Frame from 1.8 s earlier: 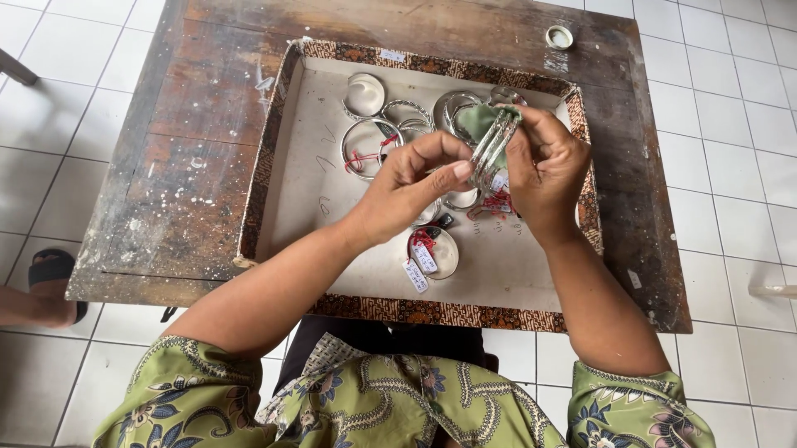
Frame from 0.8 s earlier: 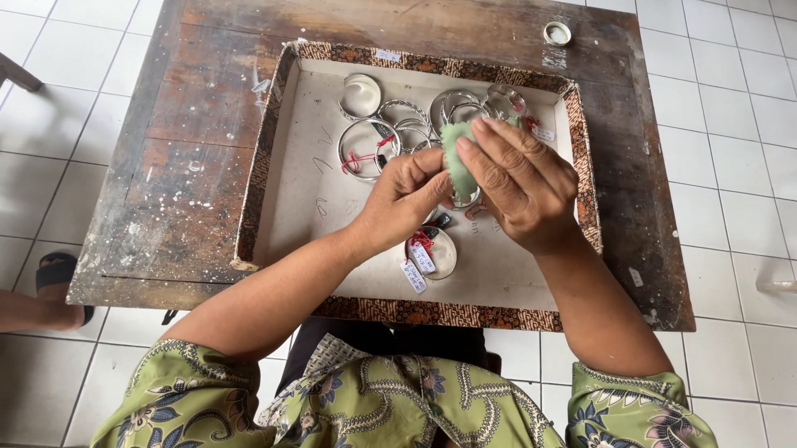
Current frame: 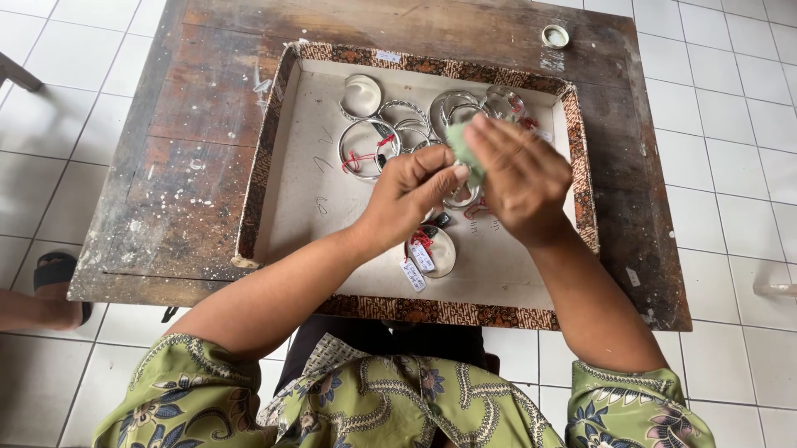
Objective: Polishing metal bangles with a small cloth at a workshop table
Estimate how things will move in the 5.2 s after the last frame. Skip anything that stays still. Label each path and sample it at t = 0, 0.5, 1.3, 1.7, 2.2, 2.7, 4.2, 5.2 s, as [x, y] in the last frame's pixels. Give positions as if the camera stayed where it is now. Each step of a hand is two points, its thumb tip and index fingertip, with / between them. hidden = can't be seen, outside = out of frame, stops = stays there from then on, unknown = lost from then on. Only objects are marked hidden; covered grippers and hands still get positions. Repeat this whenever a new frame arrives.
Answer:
multi-band silver bangle: [461, 168] [478, 153] [472, 168] [490, 171] [494, 174] [487, 161] [490, 176] [458, 171]
small green polishing cloth: [463, 147] [482, 126] [479, 144] [478, 141] [467, 142] [460, 138] [489, 146] [456, 140]
left hand: [465, 174]/[463, 191] [470, 176]/[471, 190] [471, 182]/[468, 201] [479, 214]/[471, 212] [478, 222]/[475, 216] [476, 203]/[474, 206] [481, 200]/[481, 207] [461, 166]/[463, 181]
right hand: [482, 143]/[460, 128] [490, 122]/[484, 140] [493, 141]/[477, 123] [474, 137]/[468, 126] [463, 148]/[460, 161] [473, 134]/[475, 120] [510, 144]/[495, 128] [472, 143]/[460, 130]

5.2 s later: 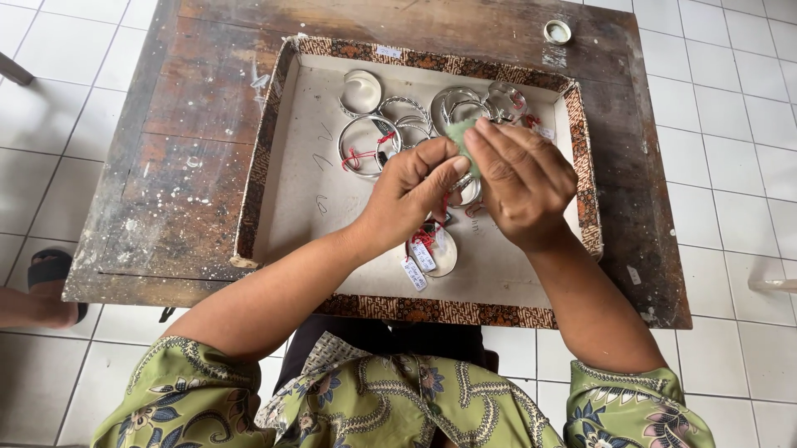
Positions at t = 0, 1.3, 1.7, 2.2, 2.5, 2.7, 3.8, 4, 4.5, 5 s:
multi-band silver bangle: [463, 168] [435, 132] [436, 135] [434, 131] [433, 145] [433, 139] [433, 139] [438, 132] [420, 148] [432, 144]
small green polishing cloth: [462, 137] [465, 163] [452, 168] [455, 165] [443, 182] [442, 187] [443, 181] [451, 176] [419, 197] [430, 183]
left hand: [467, 163]/[469, 179] [403, 101]/[434, 107] [425, 114]/[438, 91] [445, 136]/[448, 94] [425, 123]/[446, 103] [418, 108]/[447, 97] [435, 124]/[448, 93] [454, 150]/[454, 91] [411, 103]/[453, 121] [426, 114]/[447, 88]
right hand: [479, 140]/[467, 126] [451, 171]/[464, 147] [447, 170]/[453, 167] [440, 161]/[451, 172] [431, 180]/[444, 183] [434, 178]/[441, 179] [433, 186]/[440, 182] [443, 180]/[440, 180] [418, 200]/[418, 185] [422, 190]/[438, 184]

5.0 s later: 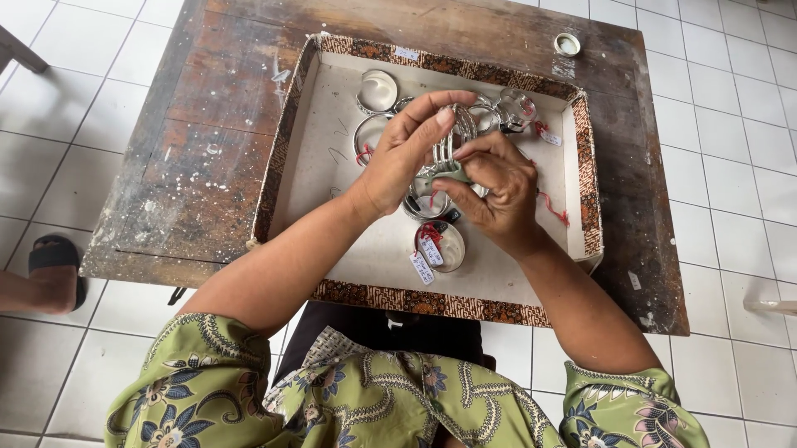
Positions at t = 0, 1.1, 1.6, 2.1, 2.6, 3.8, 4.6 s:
multi-band silver bangle: [450, 141] [477, 143] [468, 98] [466, 89] [502, 128] [491, 131] [457, 122]
small green polishing cloth: [446, 178] [495, 137] [480, 147] [574, 96] [492, 155] [469, 187] [461, 154]
left hand: [447, 111]/[466, 89] [471, 147]/[474, 152] [454, 118]/[465, 118] [449, 112]/[461, 110] [488, 164]/[492, 164] [486, 149]/[490, 145] [459, 132]/[440, 85]
right hand: [438, 184]/[453, 179] [498, 130]/[485, 123] [468, 128]/[474, 177] [592, 89]/[589, 87] [487, 127]/[499, 130] [471, 148]/[475, 148] [463, 163]/[476, 183]

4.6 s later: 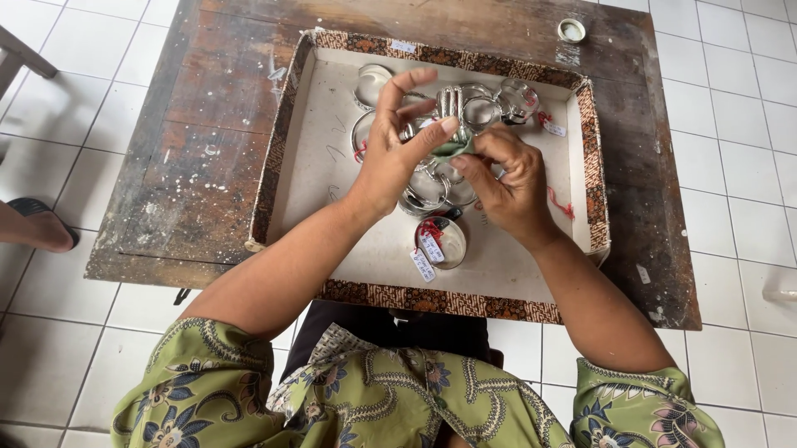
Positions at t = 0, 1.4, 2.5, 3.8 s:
multi-band silver bangle: [450, 115] [465, 103] [439, 113] [445, 114]
small green polishing cloth: [455, 148] [515, 92] [445, 145] [455, 146]
left hand: [451, 125]/[432, 77] [471, 141]/[464, 129] [443, 113]/[449, 78] [444, 114]/[449, 74]
right hand: [457, 157]/[471, 177] [519, 111]/[499, 108] [452, 153]/[449, 151] [453, 150]/[458, 156]

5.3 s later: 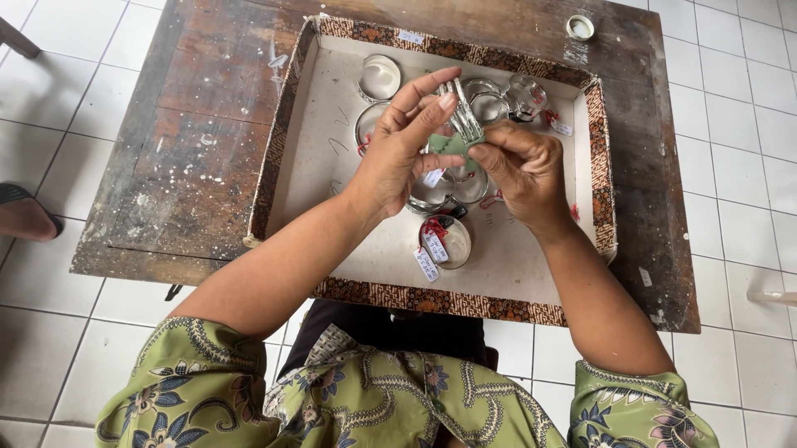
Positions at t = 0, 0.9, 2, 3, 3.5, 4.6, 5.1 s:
multi-band silver bangle: [458, 112] [461, 114] [478, 112] [493, 108] [470, 110] [471, 112] [474, 133]
small green polishing cloth: [452, 146] [451, 154] [480, 157] [490, 130] [479, 141] [473, 142] [491, 144]
left hand: [453, 103]/[457, 72] [452, 104]/[461, 78] [478, 135]/[478, 83] [479, 168]/[498, 81] [476, 160]/[470, 65] [464, 160]/[479, 64] [462, 172]/[494, 90]
right hand: [470, 149]/[471, 155] [469, 150]/[475, 167] [492, 140]/[491, 176] [506, 132]/[504, 119] [499, 143]/[505, 124] [489, 143]/[485, 136] [501, 124]/[492, 124]

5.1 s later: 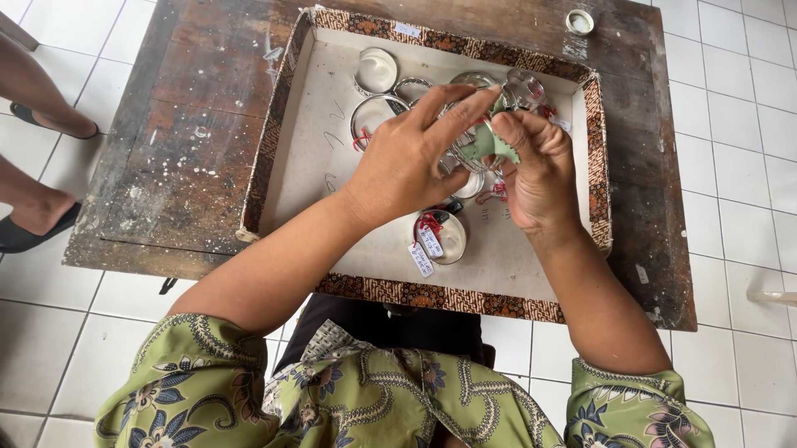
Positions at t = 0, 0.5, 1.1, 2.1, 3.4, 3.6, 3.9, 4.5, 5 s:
multi-band silver bangle: [471, 131] [468, 110] [454, 106] [455, 114] [463, 113] [473, 122] [480, 119] [479, 94] [486, 99]
small green polishing cloth: [488, 142] [463, 136] [450, 149] [455, 157] [487, 138] [503, 138] [512, 124] [487, 120] [512, 128]
left hand: [458, 170]/[490, 87] [463, 157]/[466, 73] [451, 99]/[461, 73] [452, 94]/[440, 102] [441, 90]/[458, 84] [453, 104]/[453, 103] [460, 118]/[461, 115] [474, 124]/[471, 118] [486, 143]/[485, 138]
right hand: [498, 122]/[489, 122] [489, 131]/[495, 158] [455, 153]/[464, 150] [480, 159]/[477, 163] [502, 146]/[491, 139] [513, 140]/[501, 130] [522, 114]/[513, 102] [499, 120]/[490, 105] [514, 127]/[505, 116]

